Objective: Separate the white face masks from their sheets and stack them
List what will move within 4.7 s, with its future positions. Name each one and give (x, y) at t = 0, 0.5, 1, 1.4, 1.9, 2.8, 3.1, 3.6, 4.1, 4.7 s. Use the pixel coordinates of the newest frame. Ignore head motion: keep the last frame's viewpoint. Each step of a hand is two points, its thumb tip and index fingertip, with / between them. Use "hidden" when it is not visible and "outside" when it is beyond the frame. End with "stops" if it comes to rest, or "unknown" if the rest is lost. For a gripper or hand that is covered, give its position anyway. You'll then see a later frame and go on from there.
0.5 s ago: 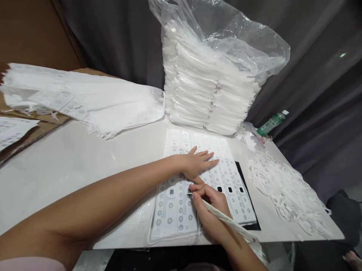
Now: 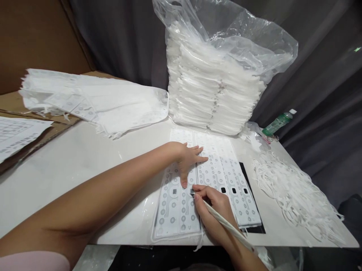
white craft knife: (222, 219) (209, 241) (214, 215) (209, 220) (247, 219) (227, 175) (228, 174) (225, 174) (215, 159) (205, 162)
left hand: (184, 188)/(209, 159) (181, 189)/(209, 158) (177, 194)/(196, 163) (171, 200)/(190, 166) (168, 198)/(188, 174) (173, 196)/(173, 199) (173, 193)/(170, 198) (162, 179)/(164, 186) (185, 145)/(180, 149) (177, 166)/(176, 167)
right hand: (198, 197)/(195, 203) (205, 196)/(198, 206) (186, 194)/(184, 203) (182, 196)/(180, 205) (230, 183)/(228, 180) (200, 158)/(201, 166) (204, 157)/(203, 165) (204, 158)/(202, 166) (192, 157)/(195, 164) (186, 159)/(187, 165)

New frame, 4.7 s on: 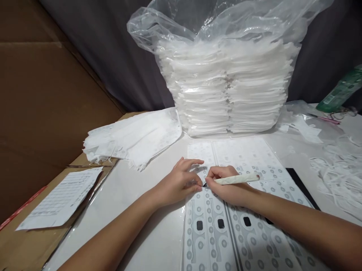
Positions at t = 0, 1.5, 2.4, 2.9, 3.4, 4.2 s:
white craft knife: (233, 180) (239, 203) (255, 180) (257, 189) (256, 202) (270, 188)
patterned white mask sheet: (244, 209) (244, 209) (244, 209) (254, 201) (254, 193) (254, 193)
white mask strip: (199, 227) hidden (189, 255) (189, 255) (189, 255) hidden
white mask strip: (221, 227) (221, 227) (221, 227) (230, 216) (207, 223) (176, 232)
right hand: (209, 179)/(212, 187) (212, 188)/(216, 196) (231, 178)/(232, 185) (232, 179)/(237, 188) (230, 183)/(228, 188) (237, 176)/(235, 185)

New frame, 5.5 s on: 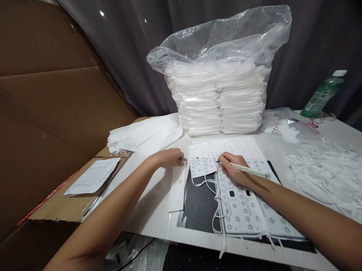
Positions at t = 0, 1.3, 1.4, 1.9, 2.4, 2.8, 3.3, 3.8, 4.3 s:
white craft knife: (243, 168) (250, 161) (251, 164) (250, 172) (247, 176) (265, 168) (268, 159) (264, 162) (261, 164)
white mask strip: (178, 187) (178, 170) (178, 170) (178, 170) (178, 170) hidden hidden hidden hidden
white mask strip: (232, 202) (232, 202) (232, 202) (222, 175) (194, 182) (176, 185) (178, 167) stops
left hand: (182, 165)/(180, 166) (224, 164)/(224, 167) (224, 163)/(225, 166) (216, 156)/(215, 159) unknown
right hand: (220, 158)/(221, 166) (231, 159)/(236, 168) (231, 160)/(236, 168) (230, 163)/(232, 171) (229, 166)/(230, 173) (236, 156)/(237, 165) (243, 158)/(246, 166) (238, 159)/(240, 162) (238, 160)/(241, 166)

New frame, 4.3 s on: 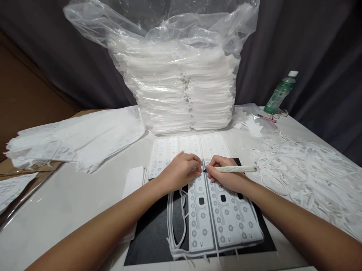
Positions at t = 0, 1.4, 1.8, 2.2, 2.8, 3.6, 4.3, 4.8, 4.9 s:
white craft knife: (231, 169) (229, 195) (251, 160) (238, 160) (240, 157) (237, 162) (234, 166) (235, 171) (236, 171)
patterned white mask sheet: (208, 185) (205, 177) (206, 174) (206, 174) (206, 174) (206, 174) (202, 169) (194, 170) (194, 169)
white mask strip: (200, 208) (112, 206) (134, 182) (134, 182) (134, 182) (134, 182) (134, 182) (134, 182) hidden
white mask strip: (225, 205) (225, 205) (225, 205) (225, 205) (225, 205) (225, 205) (209, 197) (35, 240) (121, 203)
left hand: (197, 172)/(200, 174) (122, 164)/(128, 163) (180, 176)/(184, 165) (164, 168)/(179, 160) (203, 168)/(205, 171) (205, 171)/(207, 170) (201, 171)/(202, 177) (105, 159)/(109, 159) (122, 162)/(122, 166)
right hand: (207, 167)/(211, 172) (203, 175)/(207, 181) (221, 155)/(224, 163) (216, 155)/(214, 165) (218, 158)/(215, 163) (217, 164)/(217, 169) (218, 166)/(216, 170) (218, 169)/(217, 175) (217, 169)/(217, 175)

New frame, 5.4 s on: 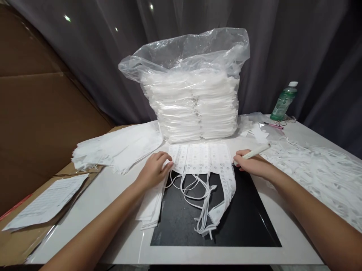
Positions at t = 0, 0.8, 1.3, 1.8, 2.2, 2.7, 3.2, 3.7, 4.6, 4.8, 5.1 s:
white craft knife: (252, 154) (250, 157) (248, 158) (250, 161) (246, 168) (252, 158) (251, 161) (248, 172) (246, 162) stops
patterned white mask sheet: (206, 169) (204, 161) (199, 158) (199, 159) (198, 157) (197, 157) (197, 157) (197, 157) (195, 161) stops
white mask strip: (150, 197) (154, 185) (154, 185) (154, 185) (154, 185) (154, 185) (154, 185) (154, 185) (154, 185) (154, 185) hidden
white mask strip: (225, 194) (223, 185) (213, 188) (213, 188) (215, 189) (212, 188) (213, 188) (212, 188) (189, 149) (44, 202) (150, 197)
left hand: (176, 163)/(175, 164) (218, 164)/(204, 153) (214, 163)/(203, 151) (216, 164)/(204, 151) (218, 167)/(212, 155) (217, 165)/(212, 154) (217, 166)/(211, 154) (217, 165)/(211, 154) (158, 148)/(161, 145) (62, 133)/(92, 137) (158, 174)/(152, 169)
right hand: (234, 159)/(237, 164) (224, 150)/(225, 156) (224, 151)/(221, 157) (222, 154)/(230, 163) (226, 156)/(234, 164) (224, 151)/(228, 158) (224, 153)/(229, 162) (221, 159)/(227, 168) (230, 151)/(236, 159) stops

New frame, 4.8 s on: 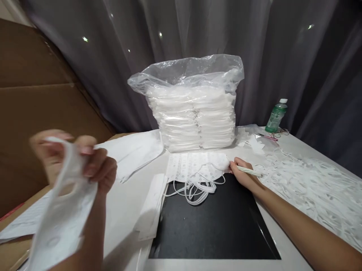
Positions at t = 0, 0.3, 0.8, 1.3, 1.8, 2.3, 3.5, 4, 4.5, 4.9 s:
white craft knife: (247, 171) (246, 173) (251, 186) (224, 229) (221, 232) (218, 223) (225, 196) (229, 197) (300, 239) (227, 220)
patterned white mask sheet: (197, 168) (197, 170) (197, 170) (197, 170) (197, 170) (197, 170) (197, 170) (195, 170) (206, 193) (205, 190)
white mask strip: (65, 203) (150, 207) hidden hidden hidden hidden hidden hidden hidden hidden
small stack of white mask strips: hidden hidden (154, 206) (199, 211) (194, 211) (196, 209) (139, 186) (137, 191) stops
left hand: (87, 142)/(107, 145) (160, 182)/(153, 178) (160, 205)/(153, 202) (191, 225)/(192, 204) (184, 216)/(187, 203) (185, 213)/(190, 204) (140, 186)/(136, 182) (178, 197)/(180, 205) (166, 261)/(176, 256) (169, 218)/(176, 203)
right hand: (231, 162)/(236, 170) (230, 163)/(236, 172) (231, 167)/(234, 173) (211, 218)/(209, 201) (211, 218)/(206, 204) (209, 211)/(211, 203) (220, 183)/(223, 184) (221, 181)/(227, 184) (272, 207)/(270, 202) (194, 214)/(197, 211)

